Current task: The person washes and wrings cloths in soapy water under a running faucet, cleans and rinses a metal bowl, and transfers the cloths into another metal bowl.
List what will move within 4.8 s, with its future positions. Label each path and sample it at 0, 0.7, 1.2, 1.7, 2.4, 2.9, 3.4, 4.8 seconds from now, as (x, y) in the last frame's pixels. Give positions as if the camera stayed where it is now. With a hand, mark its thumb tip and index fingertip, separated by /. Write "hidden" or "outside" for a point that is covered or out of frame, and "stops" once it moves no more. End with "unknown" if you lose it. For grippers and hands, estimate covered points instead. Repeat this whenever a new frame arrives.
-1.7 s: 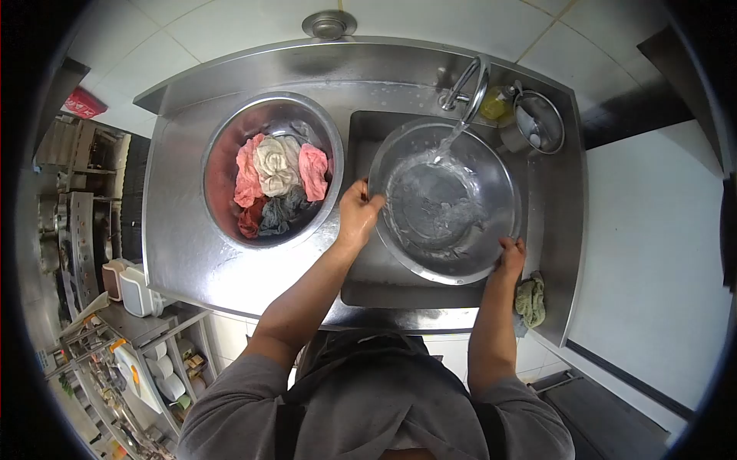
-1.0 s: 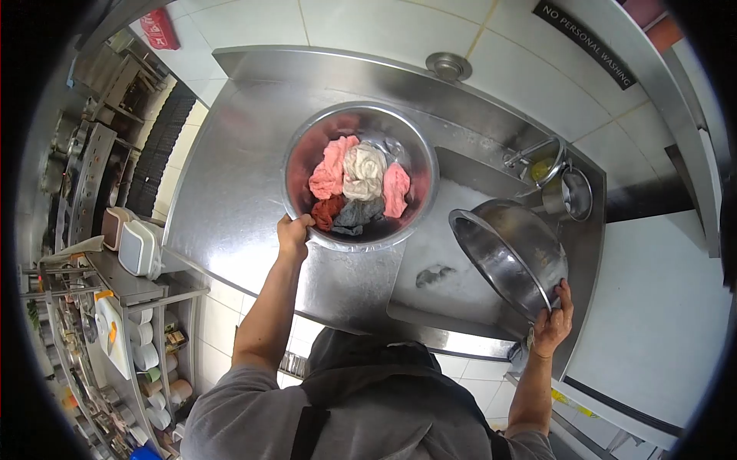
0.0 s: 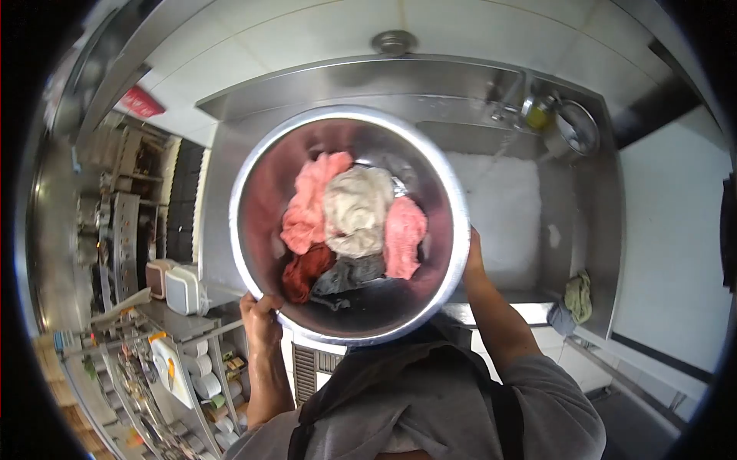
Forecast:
empty steel bowl: (359, 164) (320, 176) stops
steel bowl with colored cloths: (350, 225) (485, 209) (475, 219) stops
left hand: (276, 299)/(276, 289) (451, 224)/(443, 218) (415, 272)/(414, 265) (330, 391)/(330, 391) (329, 409)/(331, 403) (331, 400)/(333, 397) (342, 404)/(343, 404) (374, 403)/(375, 402)
right hand: (455, 220)/(453, 216) (544, 312)/(545, 308) (513, 280)/(515, 270) (417, 315)/(415, 312) (383, 343)/(385, 339) (420, 336)/(424, 333) (427, 325)/(430, 322) (446, 234)/(448, 234)

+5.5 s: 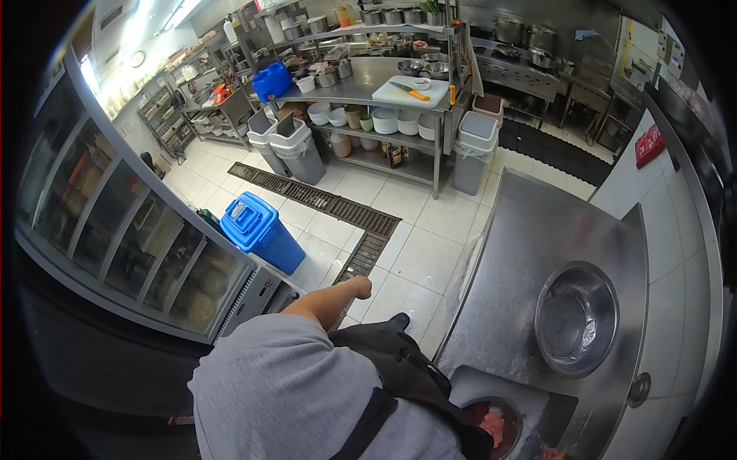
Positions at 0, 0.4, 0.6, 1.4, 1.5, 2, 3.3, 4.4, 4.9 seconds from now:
left hand: (365, 291)/(363, 291) (373, 290)/(371, 290) (375, 291)/(373, 291) (388, 290)/(389, 290) (383, 288)/(384, 288) (323, 284)/(323, 284) (328, 272)/(328, 273) stops
right hand: (554, 440)/(549, 437) (569, 450)/(564, 447) (504, 421)/(506, 422) (472, 427)/(471, 426) (477, 423)/(477, 423) (477, 355)/(477, 354) (453, 335)/(453, 336) (455, 343)/(456, 344) (456, 349)/(457, 349)

